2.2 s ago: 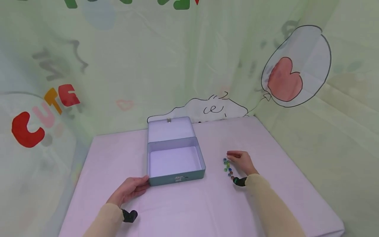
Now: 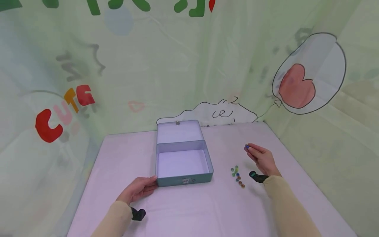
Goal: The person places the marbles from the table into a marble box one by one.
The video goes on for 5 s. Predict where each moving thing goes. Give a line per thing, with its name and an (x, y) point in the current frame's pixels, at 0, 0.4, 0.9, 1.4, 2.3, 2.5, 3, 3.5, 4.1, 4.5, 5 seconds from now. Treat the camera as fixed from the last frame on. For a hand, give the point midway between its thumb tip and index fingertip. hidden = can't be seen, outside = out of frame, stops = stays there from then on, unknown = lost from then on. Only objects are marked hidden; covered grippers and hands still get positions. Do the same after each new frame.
blue glass marble: (247, 146) (200, 145) (190, 159) (179, 174) stops
grey-green glass marble: (237, 167) (237, 167) (237, 167) (237, 167) (237, 167) (237, 167) (237, 167) (236, 167) (238, 163) (235, 153) (201, 151)
right hand: (254, 146) (211, 144) (193, 157) (192, 158) (249, 146) (251, 150) (246, 164) (244, 166) (247, 160) (244, 151) (210, 149)

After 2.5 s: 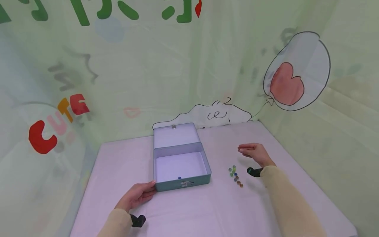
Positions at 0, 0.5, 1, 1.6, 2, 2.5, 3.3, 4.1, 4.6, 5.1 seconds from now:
grey-green glass marble: (234, 167) (234, 167) (234, 166) (235, 161) (232, 152) (198, 152) (180, 164) (183, 173) stops
right hand: (247, 149) (243, 163) (242, 165) (244, 159) (240, 150) (207, 150) (190, 164) (193, 156) (239, 143) (242, 162)

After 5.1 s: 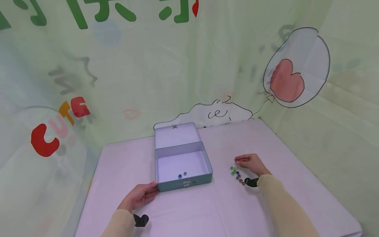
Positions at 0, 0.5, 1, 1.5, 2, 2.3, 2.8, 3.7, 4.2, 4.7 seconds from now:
yellow-green glass marble: (235, 169) (235, 169) (235, 168) (246, 151) (216, 146) (196, 149) (188, 161) (186, 165) (187, 172) (187, 172)
right hand: (244, 160) (243, 165) (242, 165) (254, 149) (224, 143) (203, 147) (196, 160) (194, 164) (194, 163) (202, 151)

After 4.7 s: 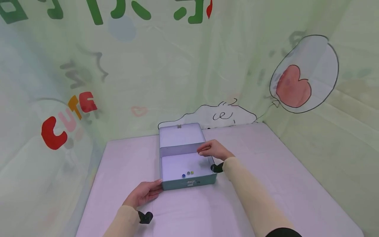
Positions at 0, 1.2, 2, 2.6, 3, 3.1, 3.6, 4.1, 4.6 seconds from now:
grey-blue glass marble: (236, 170) (236, 170) (235, 169) (238, 154) (212, 151) (206, 153) (195, 162) (190, 164) (191, 169)
right hand: (208, 152) (245, 166) (243, 166) (246, 151) (221, 148) (214, 150) (202, 161) (199, 162) (197, 162)

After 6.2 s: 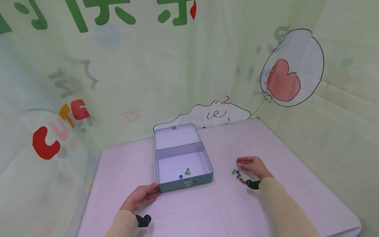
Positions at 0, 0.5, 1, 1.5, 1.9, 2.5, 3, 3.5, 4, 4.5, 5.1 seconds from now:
dark blue glass marble: (238, 172) (238, 172) (238, 171) (239, 159) (224, 153) (194, 159) (190, 162) (190, 170) stops
right hand: (245, 161) (245, 168) (245, 168) (248, 157) (233, 149) (202, 156) (196, 159) (196, 159) (205, 153) (241, 148) (244, 166)

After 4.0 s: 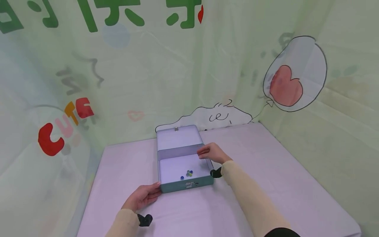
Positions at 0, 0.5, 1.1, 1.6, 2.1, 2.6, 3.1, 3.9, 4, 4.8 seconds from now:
green glass marble: (236, 173) (236, 173) (236, 173) (236, 173) (236, 173) (238, 158) (211, 154) (185, 164) (185, 165) (184, 175)
right hand: (207, 155) (244, 151) (246, 169) (244, 171) (244, 172) (246, 155) (220, 150) (193, 163) stops

